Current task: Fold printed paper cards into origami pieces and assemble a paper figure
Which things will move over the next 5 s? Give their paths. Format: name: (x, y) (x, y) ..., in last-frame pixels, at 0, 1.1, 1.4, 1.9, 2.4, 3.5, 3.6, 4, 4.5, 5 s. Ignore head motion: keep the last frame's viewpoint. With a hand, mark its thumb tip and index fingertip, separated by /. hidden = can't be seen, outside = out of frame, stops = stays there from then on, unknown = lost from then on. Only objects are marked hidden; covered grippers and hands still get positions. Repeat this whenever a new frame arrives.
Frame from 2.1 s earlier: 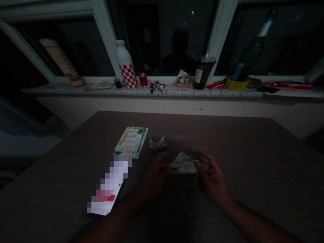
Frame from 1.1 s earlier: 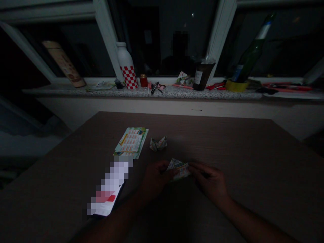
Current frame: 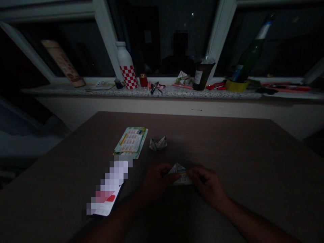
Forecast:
left hand: (180, 175)/(178, 177) (185, 183)/(182, 175) (185, 184)/(181, 175) (184, 182)/(181, 168) (184, 183)/(181, 171) (182, 177)/(179, 166) (182, 177)/(179, 166) (180, 174)/(176, 158) (172, 175)/(173, 155) (171, 175)/(176, 165)
right hand: (189, 171)/(190, 182) (185, 179)/(193, 192) (186, 180)/(196, 193) (188, 175)/(198, 191) (186, 178)/(197, 191) (190, 173)/(199, 188) (191, 172)/(199, 188) (195, 169)/(195, 183) (195, 169)/(198, 186) (196, 167)/(197, 184)

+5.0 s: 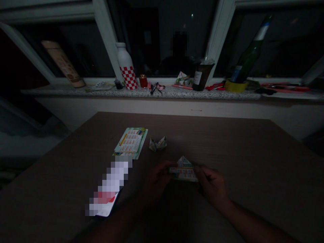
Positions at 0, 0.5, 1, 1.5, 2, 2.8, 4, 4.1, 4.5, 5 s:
left hand: (171, 176)/(176, 165) (170, 168)/(174, 165) (171, 169)/(174, 167) (173, 170)/(176, 168) (171, 165)/(171, 162) (172, 163)/(168, 164) (174, 164)/(174, 163) (173, 164)/(173, 164) (173, 164)/(174, 167) (174, 165)/(174, 168)

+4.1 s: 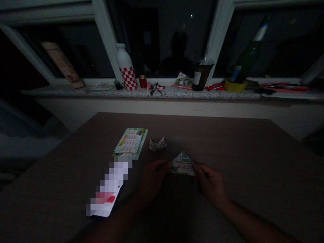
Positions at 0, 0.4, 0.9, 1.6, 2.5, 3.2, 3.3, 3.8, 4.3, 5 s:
triangular folded printed paper card: (183, 165) (182, 165) (182, 166) (182, 167) (181, 167) (180, 159) (179, 156) (184, 162) (179, 164) (176, 167)
left hand: (173, 164)/(173, 164) (173, 164)/(174, 167) (174, 164)/(174, 168) (174, 163)/(174, 174) (174, 166)/(173, 177) (171, 162)/(173, 166) (170, 161)/(172, 166) (174, 164)/(176, 174) (168, 160)/(167, 171) (165, 158)/(165, 168)
right hand: (193, 165)/(194, 179) (194, 165)/(195, 180) (193, 166)/(194, 180) (193, 165)/(195, 180) (194, 166)/(194, 180) (194, 163)/(192, 160) (195, 162)/(197, 155) (194, 162)/(190, 162) (193, 164)/(189, 163) (188, 170)/(183, 170)

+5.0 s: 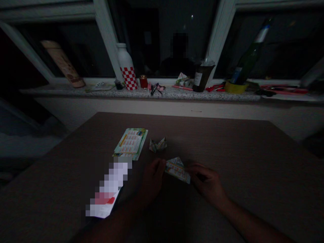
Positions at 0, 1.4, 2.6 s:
triangular folded printed paper card: (177, 169) (184, 180) (181, 172)
left hand: (166, 160)/(166, 170) (172, 166)/(172, 176) (173, 179)/(178, 176)

